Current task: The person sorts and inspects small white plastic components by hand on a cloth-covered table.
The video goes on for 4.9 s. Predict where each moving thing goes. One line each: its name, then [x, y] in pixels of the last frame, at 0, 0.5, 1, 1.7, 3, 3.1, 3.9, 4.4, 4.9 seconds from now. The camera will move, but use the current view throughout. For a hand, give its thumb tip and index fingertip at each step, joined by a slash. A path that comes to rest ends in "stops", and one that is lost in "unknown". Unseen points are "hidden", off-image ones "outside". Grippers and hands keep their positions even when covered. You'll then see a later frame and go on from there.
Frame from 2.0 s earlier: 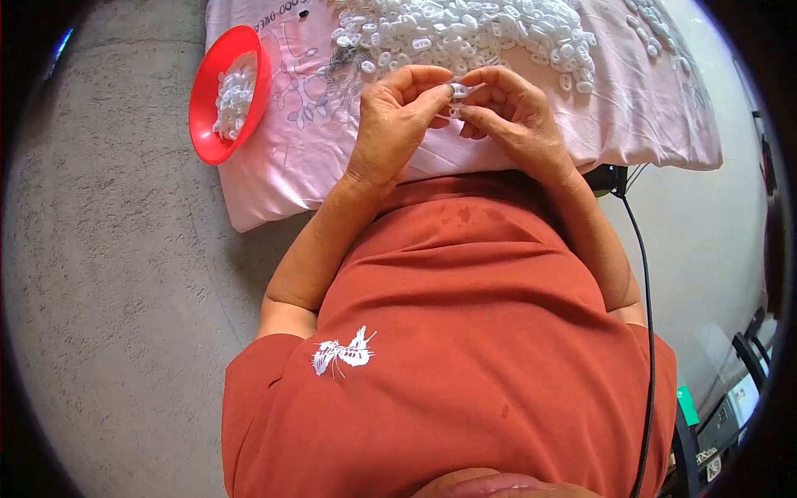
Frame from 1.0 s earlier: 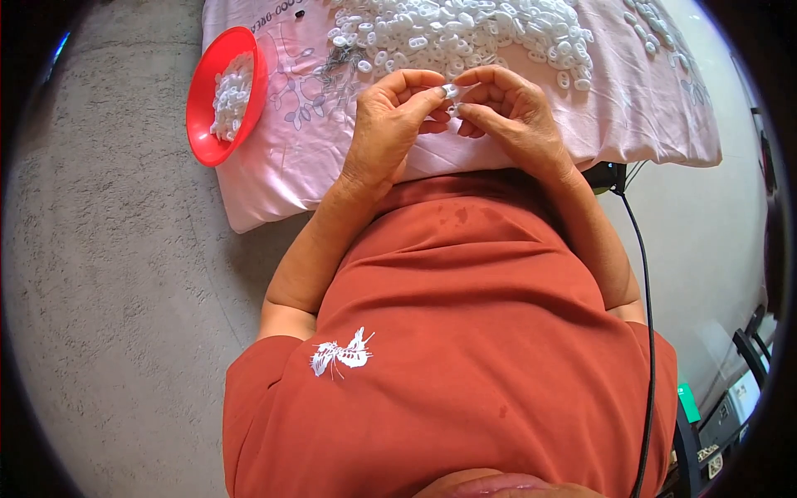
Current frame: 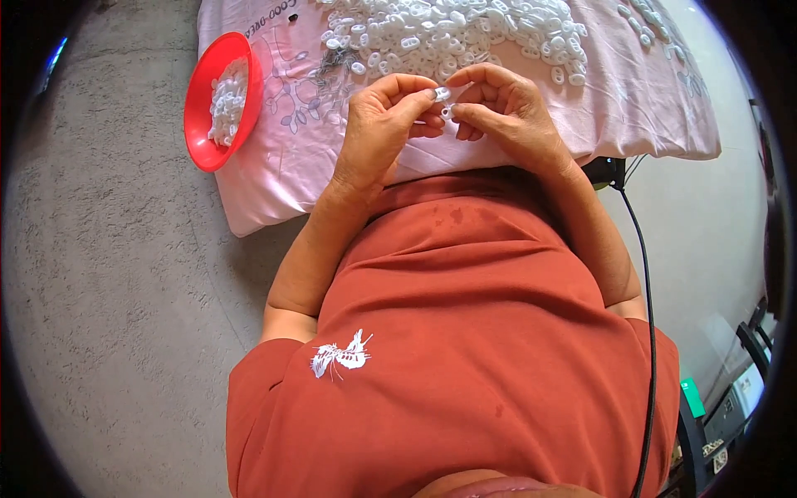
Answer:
white oval plastic shell: [441, 93] [442, 94] [444, 95] hidden [446, 96] [447, 96] [455, 86] [459, 86] [462, 88]
small white plastic insert: [446, 113] [447, 114] [448, 115] [446, 115] [448, 107] [448, 106] [459, 95] hidden hidden
right hand: [456, 108]/[448, 86] [456, 110]/[446, 87] [456, 109]/[446, 87] [455, 110]/[447, 87] [459, 104]/[446, 87] [459, 104]/[445, 89] [470, 93]/[453, 75] [472, 93]/[459, 75] [477, 91]/[464, 76]

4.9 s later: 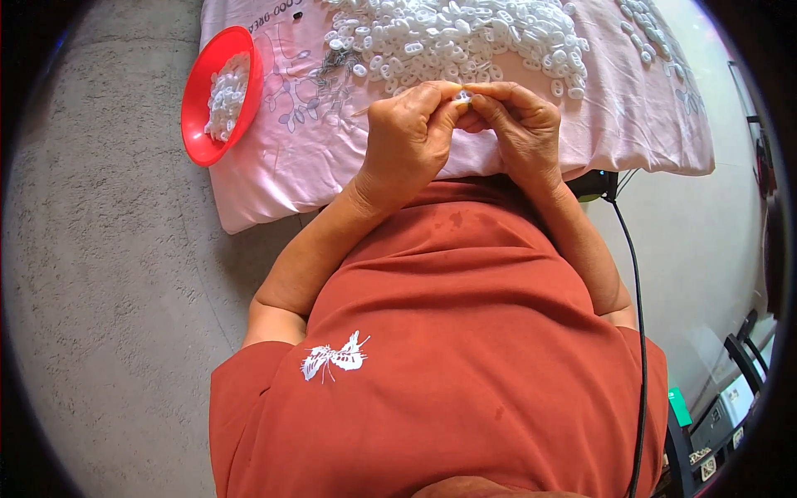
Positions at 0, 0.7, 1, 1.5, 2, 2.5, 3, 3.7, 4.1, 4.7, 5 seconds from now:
white oval plastic shell: [462, 96] [316, 60] [225, 79] hidden hidden hidden hidden hidden hidden hidden hidden
white oval plastic shell: hidden [400, 92] [400, 92] [403, 92] [438, 109] [442, 113] [443, 112] [429, 124] stops
left hand: [460, 106]/[459, 95] [320, 66]/[313, 60] [221, 83]/[215, 78] [400, 98]/[398, 92] [433, 115]/[430, 105] [403, 74]/[403, 63] [417, 86]/[413, 79] [428, 105]/[428, 97] [435, 108]/[431, 97] [438, 110]/[437, 96] [427, 105]/[429, 85]
right hand: [477, 100]/[465, 84] [479, 97]/[465, 77] [481, 90]/[467, 73] [471, 97]/[460, 81] [447, 116]/[443, 102] [452, 119]/[445, 106] [456, 113]/[445, 97] [453, 106]/[446, 91] [457, 103]/[450, 89] [454, 114]/[445, 99] [453, 105]/[447, 97]

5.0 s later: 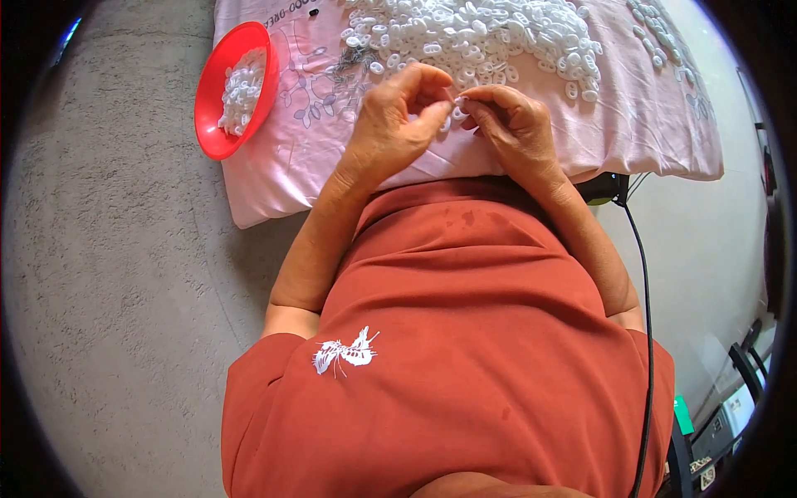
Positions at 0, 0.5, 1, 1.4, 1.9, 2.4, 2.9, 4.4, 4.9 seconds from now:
white oval plastic shell: [446, 123] [446, 123] [446, 123] [446, 123] [446, 123] [445, 124] [444, 125] [450, 94] [453, 94]
left hand: [444, 104]/[446, 85] [412, 137]/[411, 129] [429, 114]/[431, 111] [442, 109]/[440, 98] [447, 108]/[448, 97] [460, 107]/[468, 99] [435, 122]/[445, 114] [439, 93]/[443, 87] [443, 94]/[447, 87]
right hand: [469, 105]/[463, 97] [470, 103]/[468, 102] [469, 108]/[466, 108] stops

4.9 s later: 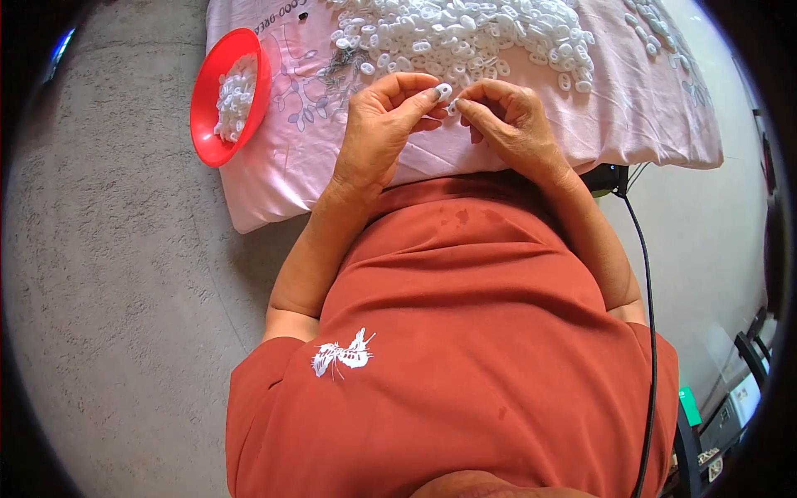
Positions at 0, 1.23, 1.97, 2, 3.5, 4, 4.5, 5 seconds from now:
white oval plastic shell: [443, 91] [448, 97] [452, 96] [452, 96] [468, 94] [474, 95] [278, 69] hidden
left hand: [433, 91]/[437, 84] [447, 107]/[445, 93] [453, 112]/[445, 90] [452, 112]/[444, 90] [463, 106]/[466, 92] [471, 99]/[474, 87] [278, 77]/[275, 70] [357, 74]/[363, 67]
right hand: [460, 104]/[456, 109] [462, 102]/[457, 107] [464, 100]/[459, 107] [464, 100]/[459, 107] [481, 98]/[475, 86] [485, 97]/[481, 84] [492, 87]/[480, 75] [509, 78]/[499, 63]

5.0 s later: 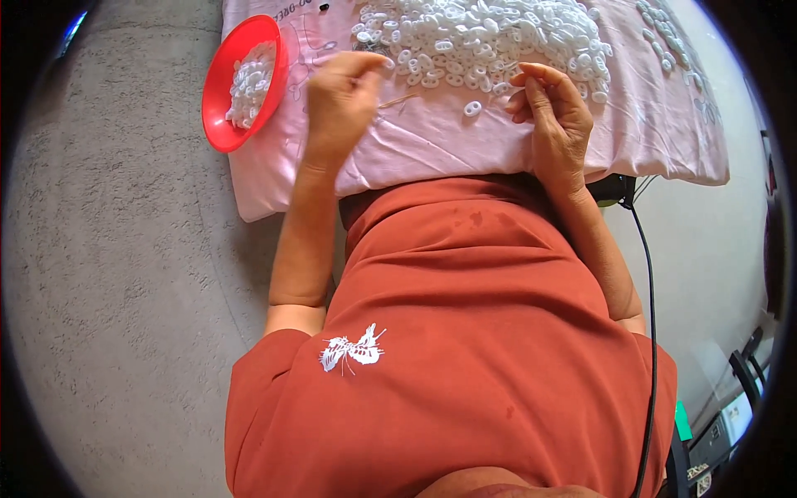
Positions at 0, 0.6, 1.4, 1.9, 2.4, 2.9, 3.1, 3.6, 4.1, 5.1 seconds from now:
white oval plastic shell: [472, 108] [471, 111] [469, 106] [475, 102] [474, 117] [469, 124] [468, 125] [462, 132] [466, 106] hidden
small white plastic insert: hidden hidden hidden hidden hidden hidden hidden [465, 83] [443, 112] [461, 116]
left hand: [377, 68]/[383, 62] [464, 116]/[461, 104] [460, 105]/[465, 111] [475, 102]/[472, 113] [461, 78]/[465, 79] [491, 66]/[494, 57] [491, 69]/[492, 59] [456, 83]/[457, 78] [435, 115]/[431, 105] [453, 118]/[455, 118]
right hand: [528, 83]/[519, 68] [527, 81]/[522, 68] [477, 118]/[470, 95] [478, 112]/[477, 95] [480, 124]/[474, 111] [474, 134]/[473, 122] [473, 133]/[474, 121] [470, 138]/[468, 127] [480, 115]/[473, 102] [474, 125]/[470, 115]

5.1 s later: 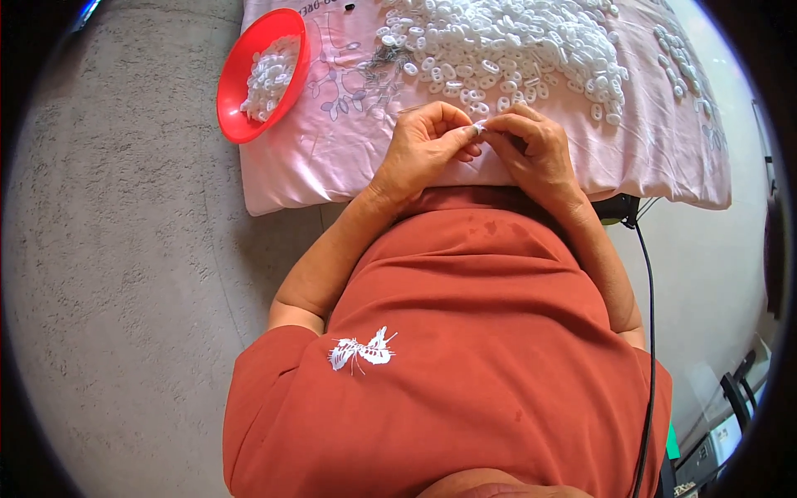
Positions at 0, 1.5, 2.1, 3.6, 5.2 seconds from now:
white oval plastic shell: hidden [480, 127] [480, 127] [480, 127] [487, 106]
left hand: [472, 128]/[473, 128] [462, 118]/[466, 111] [469, 125]/[473, 115] [467, 121]/[478, 111] [473, 103]/[472, 98]
right hand: [492, 136]/[488, 126] [493, 127]/[495, 122] [492, 130]/[490, 125] [499, 121]/[499, 118] [495, 128]/[496, 129]

